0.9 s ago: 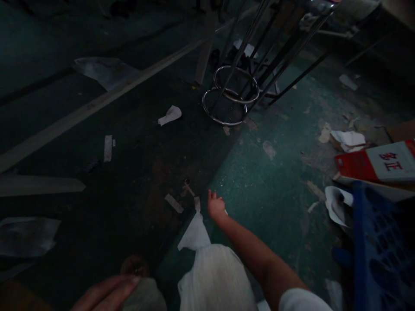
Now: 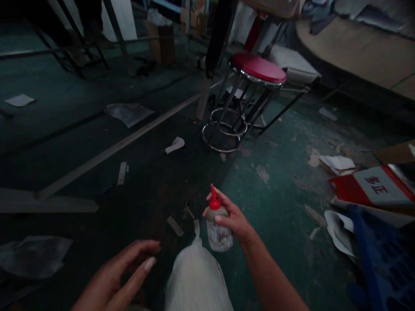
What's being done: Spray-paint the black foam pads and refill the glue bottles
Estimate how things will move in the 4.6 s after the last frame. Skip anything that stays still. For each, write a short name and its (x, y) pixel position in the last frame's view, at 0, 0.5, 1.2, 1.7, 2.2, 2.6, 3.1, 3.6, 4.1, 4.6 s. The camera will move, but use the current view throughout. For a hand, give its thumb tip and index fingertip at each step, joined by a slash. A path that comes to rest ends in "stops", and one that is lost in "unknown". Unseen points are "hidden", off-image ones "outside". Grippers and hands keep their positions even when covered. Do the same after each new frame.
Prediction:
grimy whitish glue bottle: (219, 230) outside outside outside outside outside outside (178, 290) (175, 268) (178, 220)
red nozzle cap: (214, 199) outside outside (151, 290) (150, 289) (162, 294) (168, 273) (166, 240) (163, 227) (161, 208)
left hand: (153, 260)/(158, 248) outside/(187, 295) outside (118, 239)/(149, 271) (138, 255)/(142, 268) (139, 252)/(143, 271) (137, 237)/(156, 250) (166, 247)/(179, 241) (163, 229)/(175, 231) (163, 209)/(167, 212)
right hand: (217, 219)/(213, 189) outside/(159, 242) outside outside/(135, 299) outside/(147, 276) outside/(146, 297) (191, 300)/(152, 275) (182, 281)/(158, 243) (162, 275)/(159, 247) (154, 232)/(182, 206)

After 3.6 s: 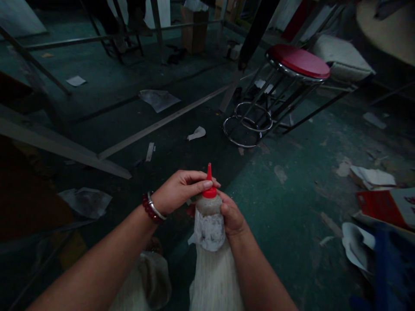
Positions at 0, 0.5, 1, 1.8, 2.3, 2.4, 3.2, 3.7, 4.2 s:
grimy whitish glue bottle: (210, 223) (207, 212) (207, 185) (194, 191) (203, 181) (212, 167) hidden hidden hidden
red nozzle cap: (209, 185) (208, 177) (204, 166) (183, 165) (164, 156) (161, 158) (74, 166) outside (155, 227)
left hand: (214, 185)/(219, 188) (211, 175)/(216, 181) (207, 167)/(207, 171) (191, 155)/(187, 165) (161, 143)/(166, 151) (156, 142)/(162, 151) (41, 139)/(94, 151) unknown
right hand: (222, 207)/(199, 191) (208, 203)/(199, 193) (195, 184)/(214, 172) (183, 197)/(193, 182) (195, 184)/(209, 160) (203, 163)/(218, 141) unknown

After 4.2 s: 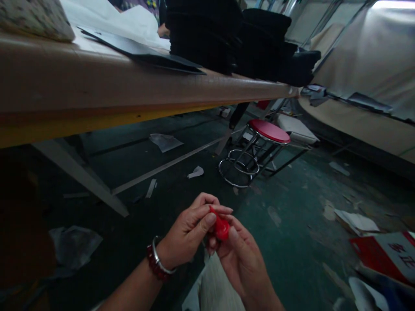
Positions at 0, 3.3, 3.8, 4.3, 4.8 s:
right hand: (229, 229)/(216, 213) (222, 238)/(223, 234) (219, 226)/(215, 223) (226, 228)/(221, 220) (220, 222)/(216, 218)

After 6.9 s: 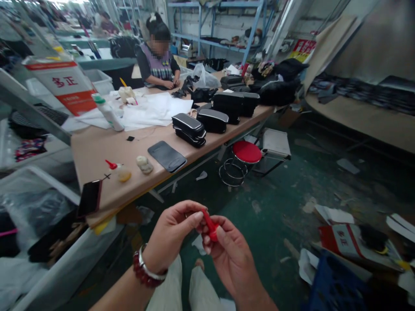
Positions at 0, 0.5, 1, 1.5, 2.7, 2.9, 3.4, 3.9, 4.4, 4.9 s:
red nozzle cap: (211, 227) (195, 309) (176, 306) outside (47, 179) (53, 167) (81, 142) (129, 138) (126, 150) hidden
left hand: (206, 215)/(207, 213) (184, 291)/(182, 292) (157, 285)/(163, 286) outside (33, 163)/(42, 172) (39, 153)/(49, 162) (62, 132)/(67, 146) (111, 158)/(114, 161) (119, 178)/(117, 179) (111, 169)/(99, 167)
right hand: (219, 229)/(211, 222) outside/(195, 296) (185, 310)/(175, 296) outside (44, 172)/(41, 178) (49, 160)/(45, 167) (79, 135)/(78, 140) (121, 135)/(122, 138) (123, 152)/(126, 151) (107, 160)/(100, 159)

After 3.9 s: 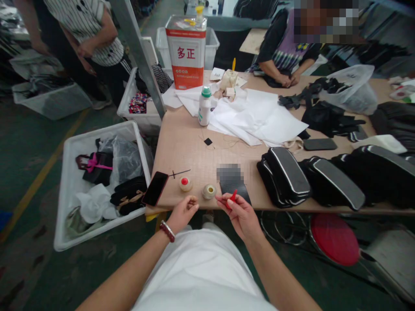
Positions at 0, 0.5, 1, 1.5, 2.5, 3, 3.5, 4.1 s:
red nozzle cap: (231, 200) (207, 169) hidden hidden hidden (191, 173) stops
translucent squeeze bottle of yellow glue: (185, 185) (185, 185) (185, 186) (178, 183) (169, 208) (166, 202) (173, 191) (175, 192)
red nozzle cap: (185, 181) (185, 181) (183, 183) (176, 173) (166, 169) (157, 161) (169, 164) (180, 155)
left hand: (199, 205)/(198, 202) (189, 203)/(187, 198) (187, 187)/(178, 176) (176, 184)/(168, 174) (150, 198)/(177, 202) (147, 172)/(179, 189) (175, 183)/(173, 175) (168, 206)/(173, 178)
right hand: (229, 201)/(225, 197) (204, 173)/(207, 172) (189, 181)/(184, 176) (170, 176)/(174, 177) (150, 186)/(163, 181) (152, 166)/(154, 162) (160, 172)/(171, 172) (174, 160)/(174, 161)

